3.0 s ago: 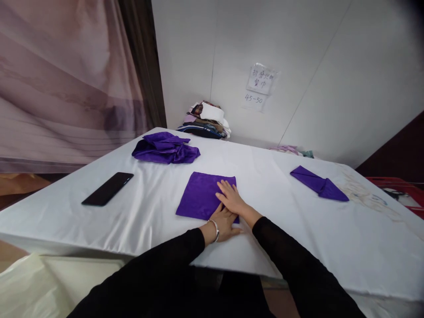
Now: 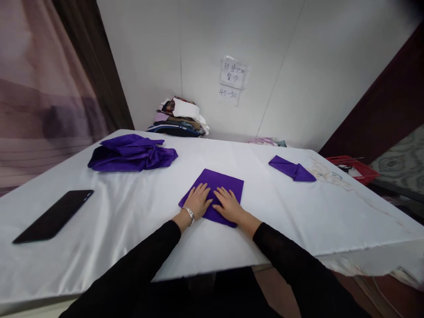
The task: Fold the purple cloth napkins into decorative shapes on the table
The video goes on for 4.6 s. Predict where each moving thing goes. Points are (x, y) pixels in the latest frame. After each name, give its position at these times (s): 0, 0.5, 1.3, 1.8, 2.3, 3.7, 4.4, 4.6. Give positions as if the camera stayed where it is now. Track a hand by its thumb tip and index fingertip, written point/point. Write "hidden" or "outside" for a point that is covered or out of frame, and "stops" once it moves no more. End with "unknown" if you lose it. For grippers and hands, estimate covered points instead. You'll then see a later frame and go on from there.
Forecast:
purple cloth napkin: (214, 195) (214, 195) (214, 195) (214, 195) (216, 198) (216, 212) (220, 207) (220, 208)
left hand: (210, 199)/(210, 189) (240, 230)/(237, 208) (239, 233)/(240, 212) (236, 257)/(240, 228) (192, 205)/(190, 195) (202, 227)/(199, 214) (195, 204)/(193, 196) (192, 204)/(191, 196)
right hand: (214, 205)/(213, 191) (218, 200)/(215, 187) (232, 169)/(233, 165) (224, 208)/(221, 196) (220, 233)/(216, 214) (217, 240)/(204, 231) (221, 195)/(221, 195) (222, 195)/(222, 193)

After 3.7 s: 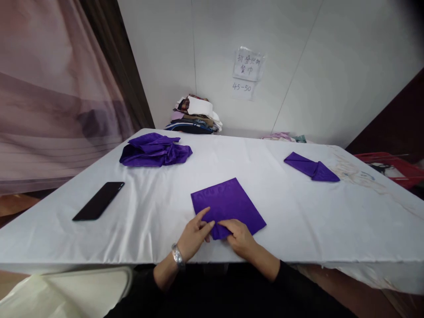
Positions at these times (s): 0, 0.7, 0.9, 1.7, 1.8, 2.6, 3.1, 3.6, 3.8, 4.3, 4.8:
left hand: (213, 220)/(211, 207) (207, 198)/(205, 190) (204, 198)/(204, 191) (199, 202)/(200, 193) (199, 201)/(200, 193) (195, 201)/(198, 195) (192, 201)/(194, 197) (191, 206)/(191, 207) (189, 206)/(190, 210) (237, 211)/(233, 193) (201, 211)/(197, 195)
right hand: (227, 233)/(215, 223) (232, 191)/(232, 191) (233, 191)/(233, 189) (235, 187)/(236, 180) (234, 187)/(236, 179) (233, 186)/(234, 180) (233, 187)/(235, 181) (233, 187)/(234, 181) stops

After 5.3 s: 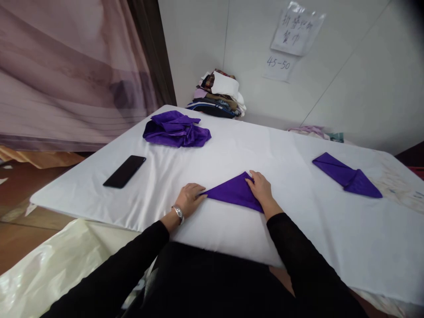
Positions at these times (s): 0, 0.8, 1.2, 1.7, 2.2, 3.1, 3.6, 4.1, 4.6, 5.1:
left hand: (205, 193)/(206, 190) (252, 194)/(248, 178) (245, 193)/(250, 181) (250, 192)/(248, 177) (252, 193)/(248, 177) (226, 177)/(224, 167) (207, 197)/(205, 193) (207, 196)/(207, 199) (207, 191)/(210, 187) (240, 206)/(236, 185)
right hand: (248, 179)/(249, 172) (251, 177)/(250, 170) (234, 181)/(235, 172) (251, 193)/(252, 179) (275, 189)/(275, 180) (235, 192)/(238, 177) (236, 194)/(237, 179) unknown

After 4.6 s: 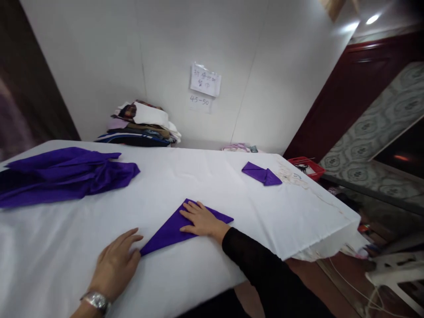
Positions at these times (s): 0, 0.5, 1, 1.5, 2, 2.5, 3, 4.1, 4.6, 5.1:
left hand: (140, 247)/(145, 239) (190, 243)/(182, 220) (157, 243)/(155, 227) (190, 231)/(182, 212) (185, 232)/(179, 214) (203, 223)/(197, 206) (191, 220)/(183, 206) (193, 222)/(184, 207) (184, 219)/(181, 207) (141, 230)/(139, 221)
right hand: (180, 232)/(180, 211) (182, 227)/(180, 211) (181, 230)/(180, 211) (183, 225)/(182, 208) (197, 220)/(196, 202) (197, 219)/(197, 202) (198, 219)/(197, 203) (210, 222)/(210, 207) (183, 226)/(185, 208) (184, 226)/(185, 208)

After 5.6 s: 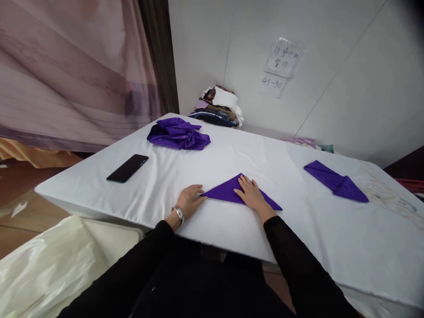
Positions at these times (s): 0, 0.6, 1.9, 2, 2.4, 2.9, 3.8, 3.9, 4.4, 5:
left hand: (205, 196)/(204, 193) (200, 193)/(203, 195) (217, 188)/(212, 177) (207, 184)/(202, 174) (247, 195)/(242, 178) unknown
right hand: (235, 190)/(238, 179) (234, 190)/(237, 178) (236, 189)/(237, 178) (236, 189)/(237, 178) (238, 189)/(236, 179) (247, 186)/(245, 175) (263, 198)/(262, 187) (248, 197)/(247, 186) (243, 197)/(244, 185) (243, 197)/(244, 186)

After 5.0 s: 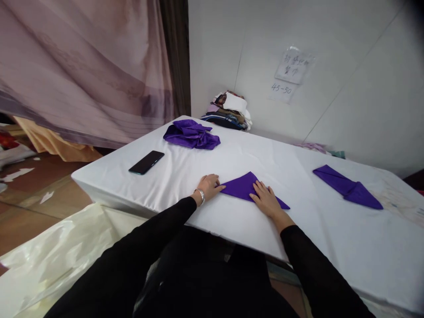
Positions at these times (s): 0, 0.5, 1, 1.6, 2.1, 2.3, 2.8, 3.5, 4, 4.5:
purple cloth napkin: (248, 189) (248, 190) (250, 195) (250, 206) (254, 202) (253, 203) (252, 200) stops
left hand: (223, 185)/(219, 186) (230, 194)/(228, 188) (238, 207)/(236, 197) (242, 199)/(243, 203) (240, 197)/(239, 193) (239, 196)/(240, 193) (239, 195)/(239, 192) (233, 194)/(232, 188) (228, 194)/(229, 188) (225, 193)/(228, 189)
right hand: (251, 195)/(252, 184) (252, 196)/(252, 184) (239, 215)/(235, 199) (249, 220)/(242, 214) (262, 196)/(261, 195) (264, 194)/(267, 189) (265, 191)/(272, 181) (265, 193)/(270, 180) (265, 193)/(269, 181) (267, 193)/(267, 183)

